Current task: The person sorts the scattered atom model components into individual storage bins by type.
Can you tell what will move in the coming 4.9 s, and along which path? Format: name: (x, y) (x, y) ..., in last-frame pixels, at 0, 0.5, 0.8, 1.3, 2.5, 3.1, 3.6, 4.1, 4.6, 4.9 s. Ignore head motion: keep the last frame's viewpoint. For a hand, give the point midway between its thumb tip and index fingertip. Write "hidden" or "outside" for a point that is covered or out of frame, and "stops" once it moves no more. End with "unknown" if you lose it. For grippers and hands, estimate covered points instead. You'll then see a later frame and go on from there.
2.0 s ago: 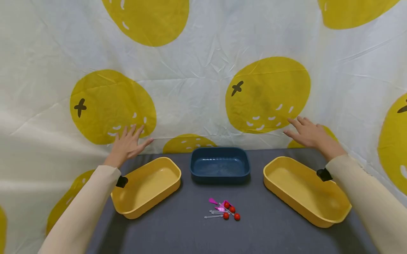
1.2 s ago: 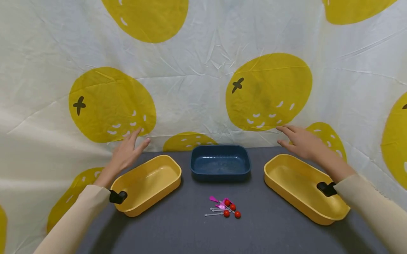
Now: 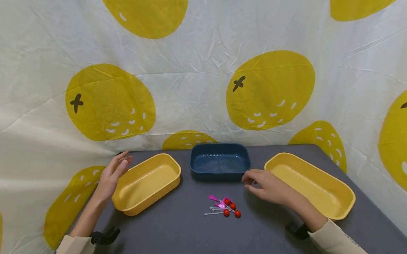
thin grey bond stick: (226, 206) (226, 206) (226, 206) (226, 206) (227, 206) (225, 203) (223, 201) (218, 196) (211, 192) (209, 188)
left hand: (130, 157) (111, 168) (113, 176) (123, 173) (126, 171) stops
right hand: (248, 187) (237, 195) (233, 198) (228, 198) (224, 202) (224, 198) (221, 192) (222, 187) (221, 186) (219, 184)

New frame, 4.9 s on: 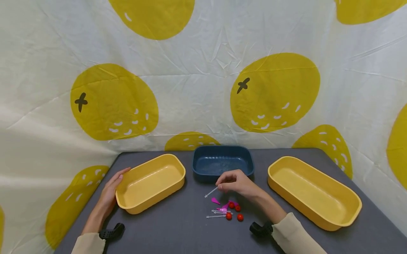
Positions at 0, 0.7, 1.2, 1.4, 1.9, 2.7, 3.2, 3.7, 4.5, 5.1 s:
thin grey bond stick: (212, 191) (198, 181) (188, 179) (185, 178) (175, 175) (160, 172) (154, 174) (150, 175) (147, 177) (145, 178)
right hand: (222, 187) (209, 178) (198, 175) (195, 174) (185, 172) (170, 170) (165, 171) (160, 172) (157, 174) (155, 176)

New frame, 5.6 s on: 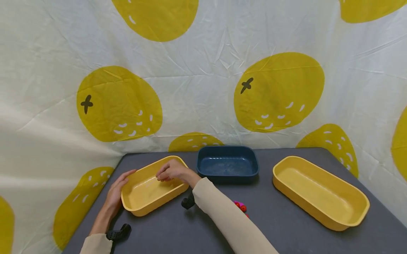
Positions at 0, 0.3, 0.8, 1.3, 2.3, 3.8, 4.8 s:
thin grey bond stick: (151, 181) (151, 182) (153, 187) stops
right hand: (160, 178) (160, 179) (161, 184) (162, 186) (165, 186) (161, 176) (193, 177)

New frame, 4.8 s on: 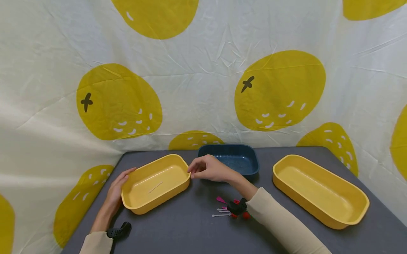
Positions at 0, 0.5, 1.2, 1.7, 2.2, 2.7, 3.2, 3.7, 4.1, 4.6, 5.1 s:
red atom ball: (234, 215) (234, 215) (234, 215) (234, 215) (232, 218) (234, 221) (242, 228) stops
right hand: (193, 176) (220, 194) (237, 208) (238, 211) (237, 213) stops

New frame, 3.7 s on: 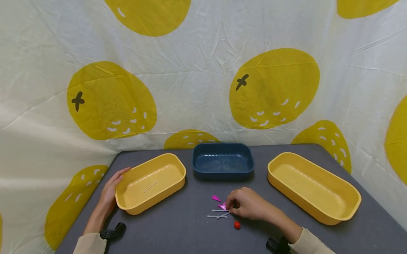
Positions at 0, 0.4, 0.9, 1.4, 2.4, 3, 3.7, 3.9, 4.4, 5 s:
thin grey bond stick: (220, 211) (220, 209) (220, 212) (221, 213) (221, 210) (220, 206) (219, 204) (219, 204) (219, 203) (215, 194)
right hand: (233, 212) (233, 211) (232, 213) (233, 213) (231, 211) (230, 207) (230, 204) (230, 203) (230, 203) (226, 194)

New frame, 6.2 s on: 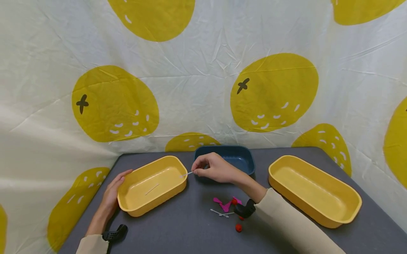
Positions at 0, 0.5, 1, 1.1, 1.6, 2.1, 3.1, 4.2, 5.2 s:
thin grey bond stick: (186, 174) (172, 169) (162, 168) (160, 169) (149, 175) (147, 179) (151, 185) stops
right hand: (197, 174) (183, 169) (173, 167) (171, 167) (159, 172) (156, 175) (160, 181) (157, 172) (169, 168)

